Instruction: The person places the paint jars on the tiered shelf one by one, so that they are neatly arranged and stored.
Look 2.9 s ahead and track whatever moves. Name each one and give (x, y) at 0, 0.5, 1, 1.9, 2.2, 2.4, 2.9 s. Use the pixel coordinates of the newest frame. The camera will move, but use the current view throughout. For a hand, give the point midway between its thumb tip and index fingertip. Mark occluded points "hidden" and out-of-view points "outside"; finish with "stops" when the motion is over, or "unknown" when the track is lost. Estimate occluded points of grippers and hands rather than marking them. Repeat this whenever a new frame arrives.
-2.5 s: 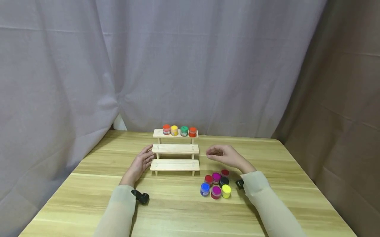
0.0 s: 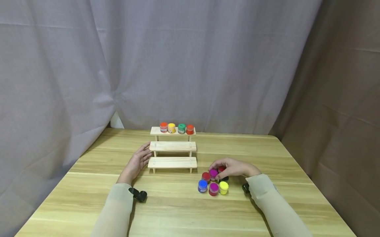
magenta paint jar: (213, 174) (213, 173) (213, 171) (212, 168) (212, 167) (212, 165) (206, 159)
right hand: (218, 173) (218, 173) (218, 171) (218, 167) (218, 166) (218, 164) (212, 158)

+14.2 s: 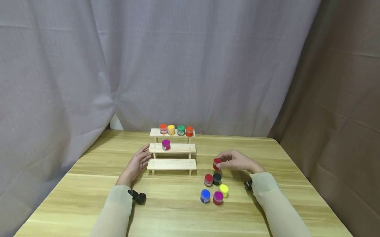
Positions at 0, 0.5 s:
dark red paint jar: (217, 164) (200, 155)
right hand: (222, 163) (206, 154)

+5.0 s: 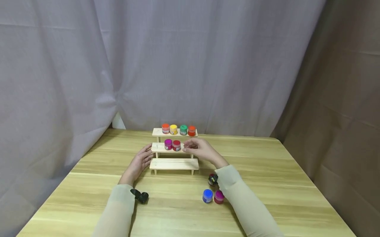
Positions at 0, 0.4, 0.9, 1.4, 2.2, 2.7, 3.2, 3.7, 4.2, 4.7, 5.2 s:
yellow paint jar: hidden (227, 193) (227, 193) (231, 193) (236, 197) stops
right hand: (190, 146) (196, 149) (195, 150) (199, 154) (217, 171) (219, 178) stops

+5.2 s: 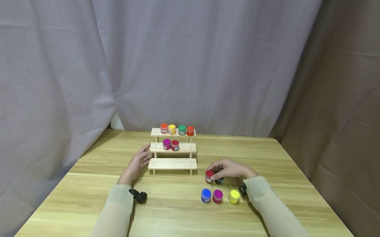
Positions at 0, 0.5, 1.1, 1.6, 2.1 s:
red paint jar: (210, 176) (210, 174) (206, 159) (198, 153) (191, 150)
right hand: (215, 175) (216, 173) (212, 159) (204, 152) (197, 149)

